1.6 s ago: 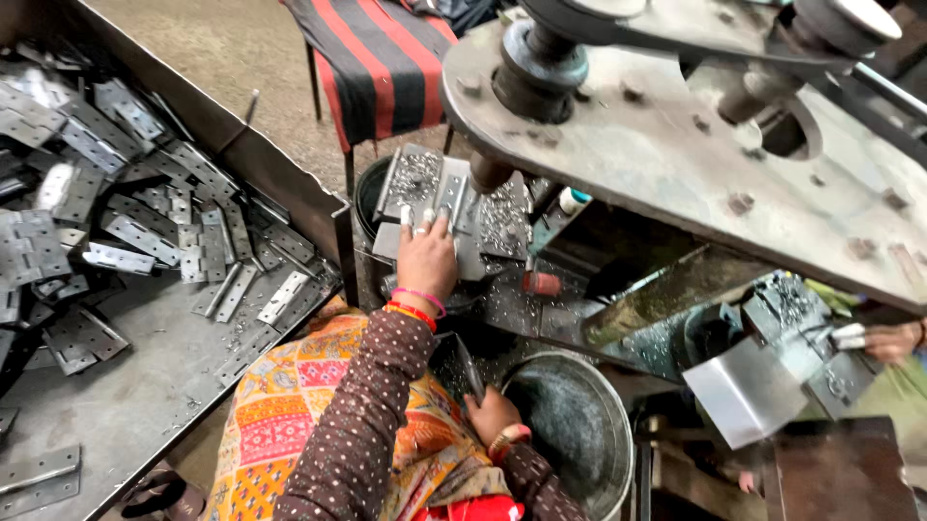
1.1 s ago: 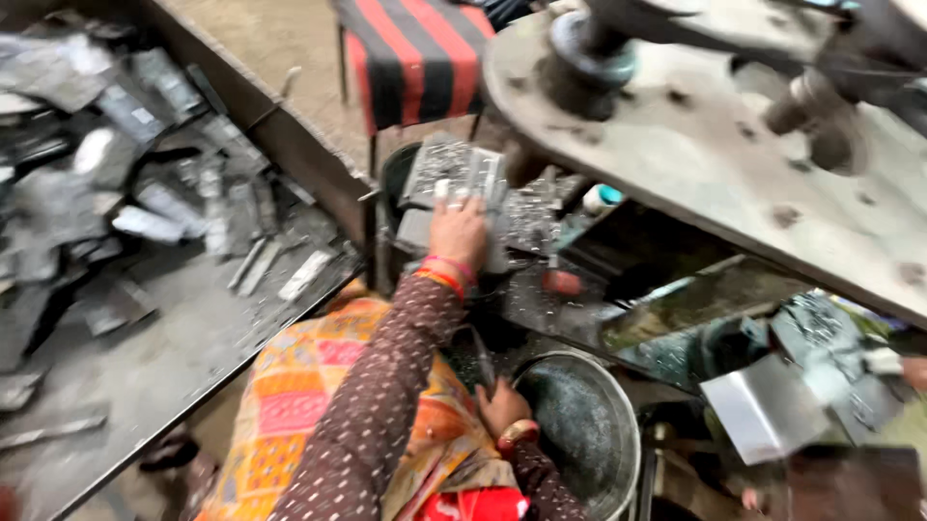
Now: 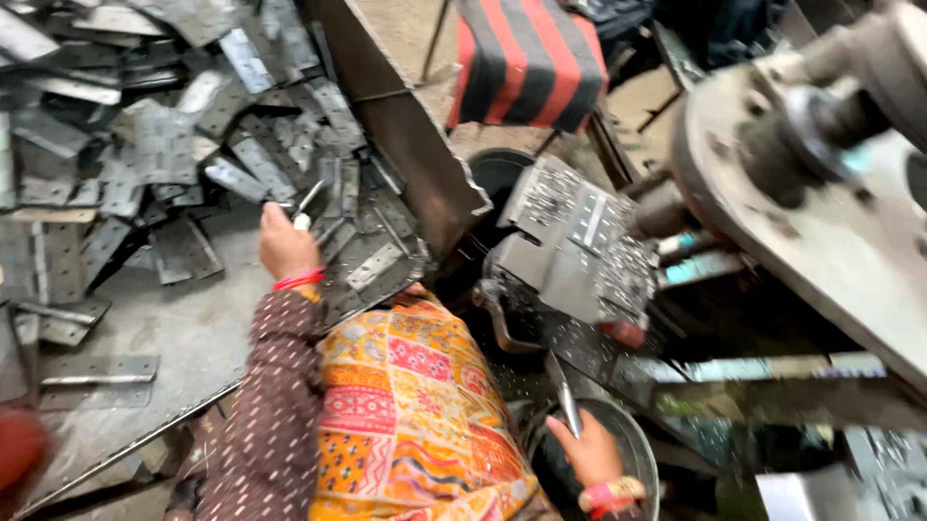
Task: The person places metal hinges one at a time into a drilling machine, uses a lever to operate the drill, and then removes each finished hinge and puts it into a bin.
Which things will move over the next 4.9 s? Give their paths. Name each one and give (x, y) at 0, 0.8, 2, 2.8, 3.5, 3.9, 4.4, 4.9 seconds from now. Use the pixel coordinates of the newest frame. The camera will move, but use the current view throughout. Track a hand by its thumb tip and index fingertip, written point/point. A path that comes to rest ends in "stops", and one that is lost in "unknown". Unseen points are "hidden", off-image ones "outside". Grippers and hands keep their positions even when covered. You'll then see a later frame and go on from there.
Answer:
metal drill lever handle: (563, 394) (555, 395) (525, 392) (528, 404) (539, 389) (561, 386) stops
steel hinge: (304, 204) (562, 282) (568, 243) (570, 226) (575, 209) (568, 317) (542, 259) (558, 254)
left hand: (294, 222)/(283, 213) (576, 328)/(584, 299) (565, 284)/(565, 270) (562, 285)/(563, 272) (573, 265)/(571, 257) (573, 364)/(579, 338) (584, 311)/(591, 285) (575, 294)/(569, 271)
right hand: (551, 418)/(560, 423) (547, 421)/(565, 427) (516, 418)/(528, 425) (517, 428)/(532, 430) (531, 418)/(546, 428) (552, 413)/(571, 419) (544, 421)/(559, 428) (545, 415)/(565, 421)

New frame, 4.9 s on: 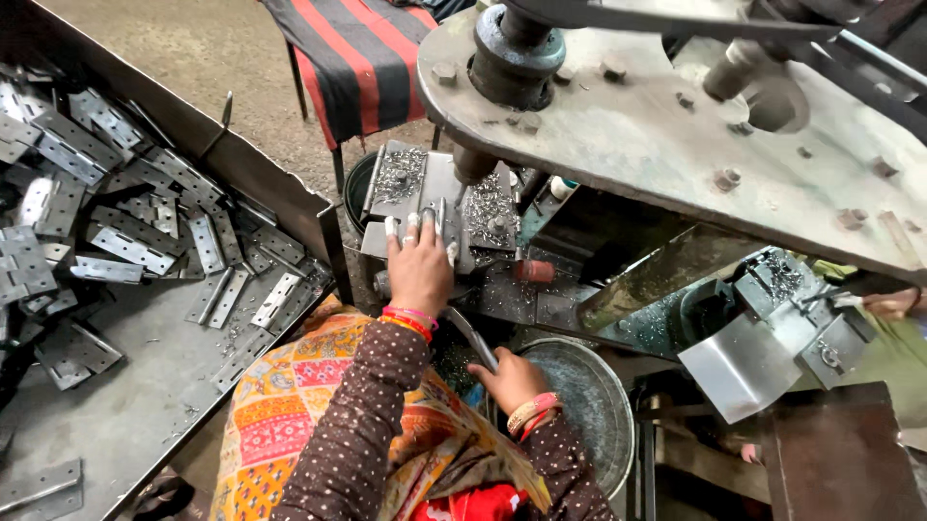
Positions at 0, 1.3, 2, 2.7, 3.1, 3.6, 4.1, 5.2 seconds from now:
metal drill lever handle: (477, 342) (473, 350) (480, 349) (476, 350) (476, 364) (487, 344) (488, 343) (474, 344)
steel hinge: (439, 224) (441, 210) (450, 204) (443, 187) (441, 186) (442, 176) stops
steel hinge: (211, 242) (211, 242) (211, 242) (211, 242) (211, 242) (199, 229) (212, 232) (432, 257)
left hand: (443, 251)/(434, 233) (436, 244)/(433, 230) (441, 242)/(439, 231) (443, 235)/(441, 227) (445, 239)/(437, 236) (247, 237)/(206, 229) (221, 256)/(211, 255) (447, 287)/(416, 261)
right hand: (473, 368)/(497, 368) (476, 379)/(500, 381) (481, 380)/(504, 379) (476, 380)/(499, 378) (470, 387)/(487, 386) (481, 372)/(503, 364) (483, 371)/(502, 375) (473, 371)/(495, 367)

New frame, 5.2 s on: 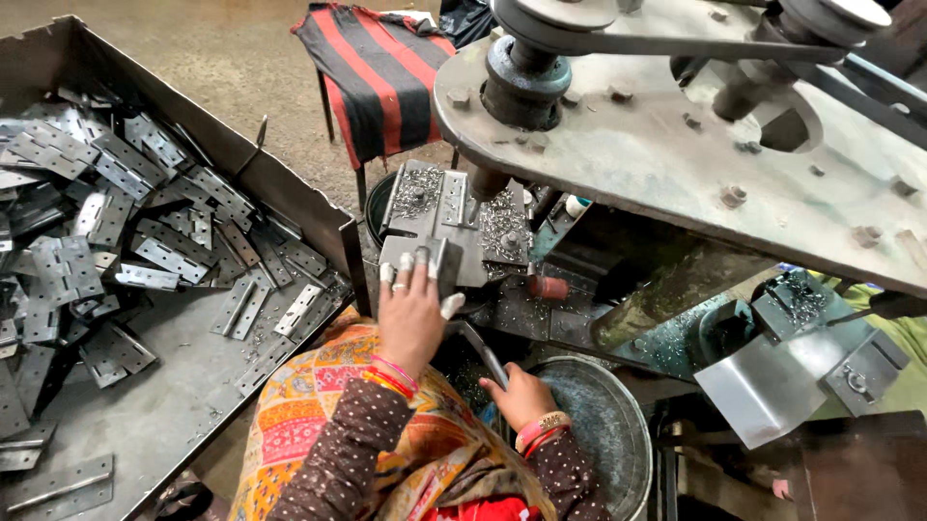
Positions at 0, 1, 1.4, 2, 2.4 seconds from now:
metal drill lever handle: (484, 353) (478, 372) (479, 374) (473, 379) (465, 363)
steel hinge: (442, 265) (447, 234) (455, 221) (453, 204) (449, 203)
left hand: (456, 294)/(428, 269) (446, 270)/(441, 258) (455, 254)/(451, 242) (447, 248)/(446, 240) (434, 247)/(434, 241)
right hand: (482, 381)/(505, 377) (475, 398)/(491, 399) (474, 396)/(489, 393) (471, 403)/(486, 403) (470, 399)/(490, 404)

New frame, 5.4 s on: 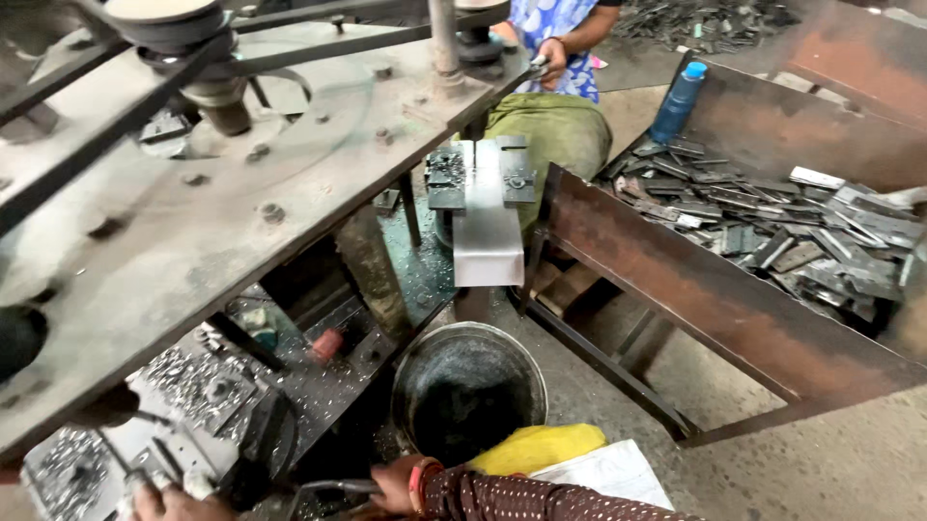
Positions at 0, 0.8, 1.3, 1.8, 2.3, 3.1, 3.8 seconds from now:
metal drill lever handle: (342, 486) (360, 476) (371, 469) (391, 466) (385, 450) (378, 465) (382, 461)
steel hinge: hidden (180, 463) (175, 461) (176, 454) (159, 440) (145, 450) (140, 440)
right hand: (372, 500)/(385, 486) (385, 491)/(402, 465) (394, 485)/(408, 466) (405, 482)/(417, 460) (401, 470)/(409, 447) (396, 482)/(407, 462) (399, 481)/(409, 463)

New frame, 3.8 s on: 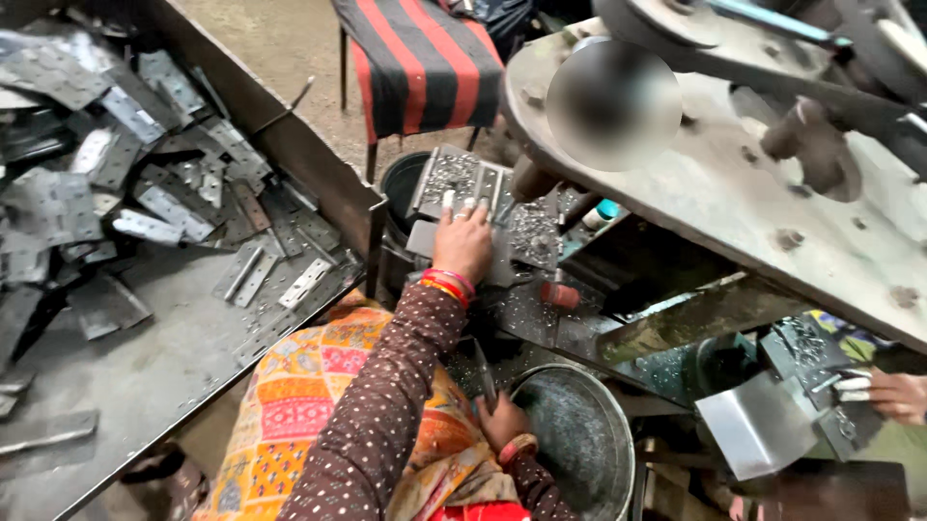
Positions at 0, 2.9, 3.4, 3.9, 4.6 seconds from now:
metal drill lever handle: (485, 375) hidden hidden (517, 348) (498, 363)
steel hinge: (246, 274) (246, 274) (246, 274) (246, 274) (484, 238)
left hand: (485, 235)/(485, 228) (262, 311)/(253, 300) (225, 349)/(223, 348) (241, 326)/(243, 308) (478, 265)/(467, 252)

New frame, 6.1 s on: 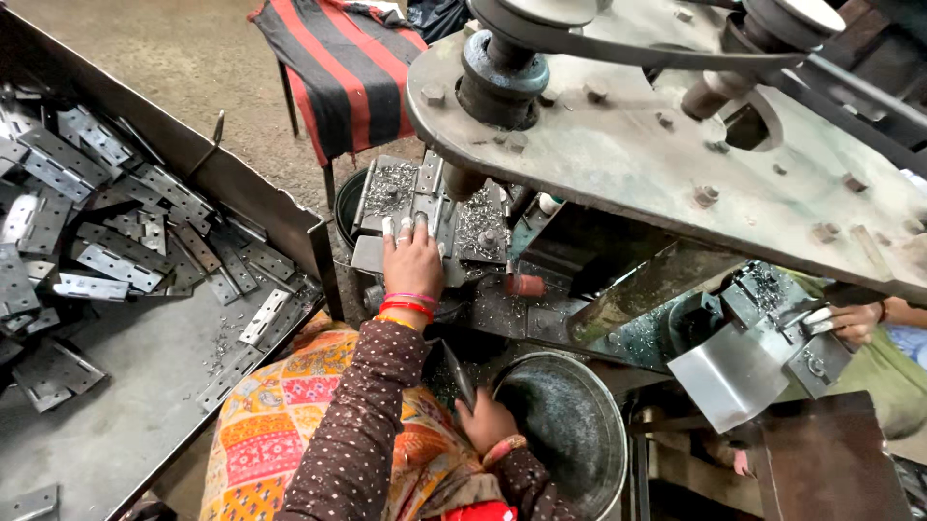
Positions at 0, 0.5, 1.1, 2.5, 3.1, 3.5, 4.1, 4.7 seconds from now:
metal drill lever handle: (459, 375) (462, 358) (468, 363) (467, 354) (466, 362) (460, 371) (460, 378) (461, 379)
steel hinge: (433, 219) (437, 212) (439, 199) (414, 239) (433, 230) (438, 228) (437, 222) (434, 203)
right hand: (457, 402)/(474, 398) (466, 388)/(488, 387) (469, 394)/(492, 392) (465, 382)/(486, 383) (466, 393)/(484, 394) (459, 395)/(477, 394) (456, 402)/(474, 403) (457, 404)/(469, 401)

